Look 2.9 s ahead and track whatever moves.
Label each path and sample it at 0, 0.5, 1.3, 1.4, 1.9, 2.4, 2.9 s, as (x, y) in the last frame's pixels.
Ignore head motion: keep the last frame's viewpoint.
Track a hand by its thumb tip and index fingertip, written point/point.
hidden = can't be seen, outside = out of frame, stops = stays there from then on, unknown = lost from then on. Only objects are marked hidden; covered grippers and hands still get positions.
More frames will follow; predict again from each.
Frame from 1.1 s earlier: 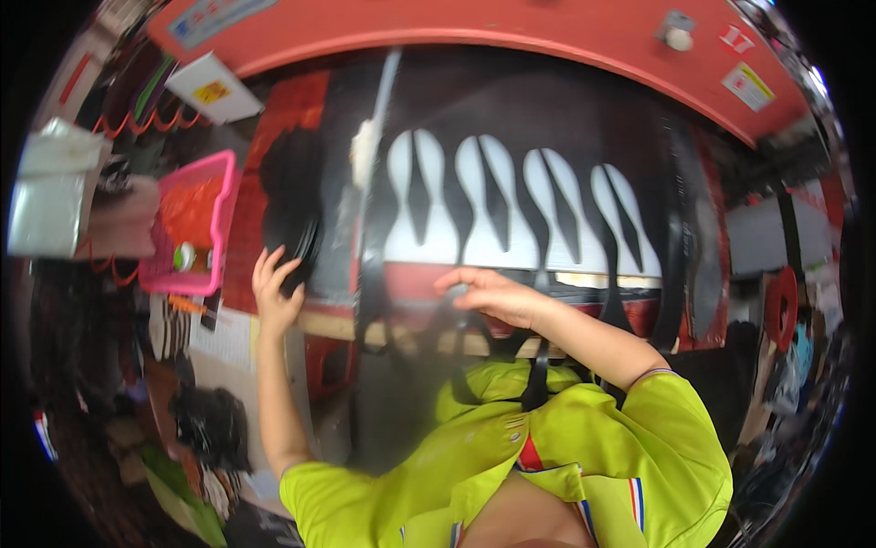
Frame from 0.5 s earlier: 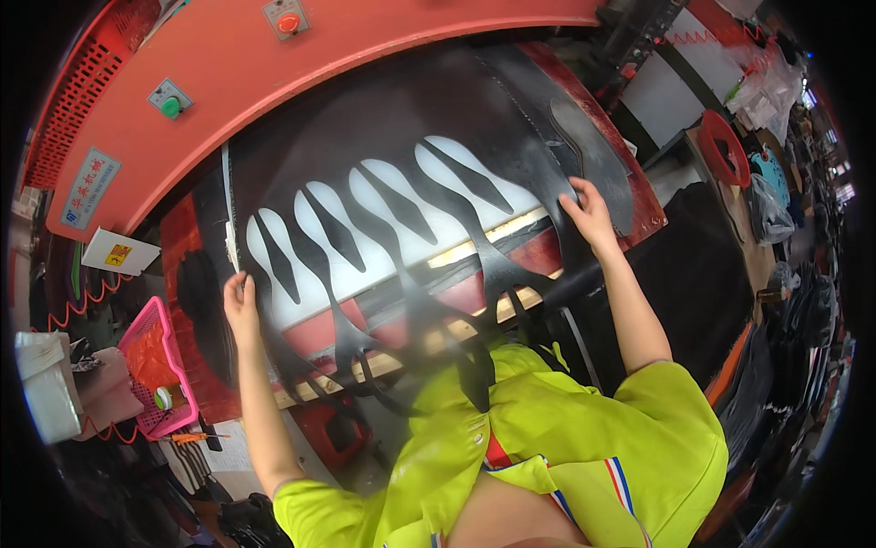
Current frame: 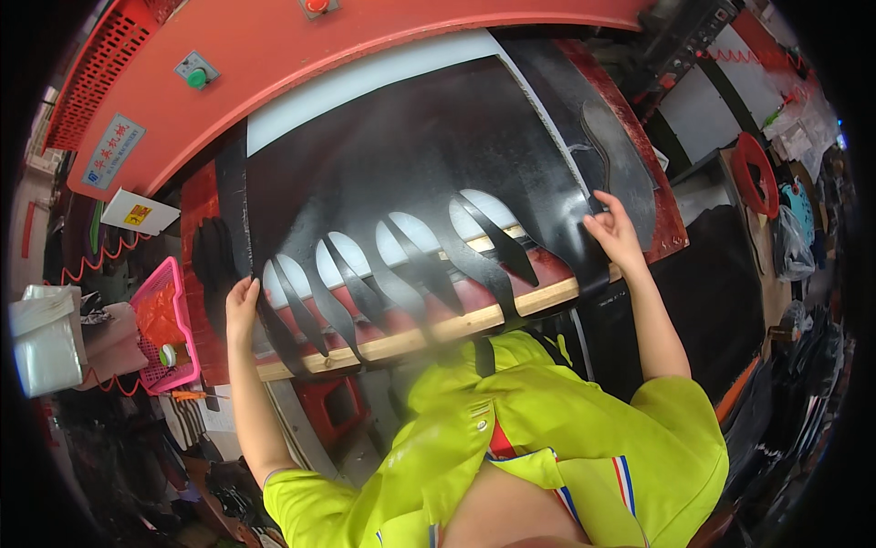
large black sheet with sole-shaped cutouts: (404, 181) (425, 175) (433, 153) (412, 165) (390, 169) (379, 192) (368, 212)
stack of gray sole-shaped pieces: (619, 167) (619, 167) (619, 167) (619, 167) (580, 155) (330, 170) (331, 175)
left hand: (256, 281)/(256, 275) (255, 257)/(251, 257) (256, 254)/(243, 250) (259, 256)/(243, 253) (282, 246)/(255, 249) (299, 250)/(270, 254) (273, 240)/(257, 237)
right hand: (584, 223)/(592, 198) (565, 221)/(575, 190) (591, 202)/(610, 157) (595, 200)/(614, 154) (585, 180)/(578, 126) (339, 194)/(317, 153) (355, 141)/(364, 112)

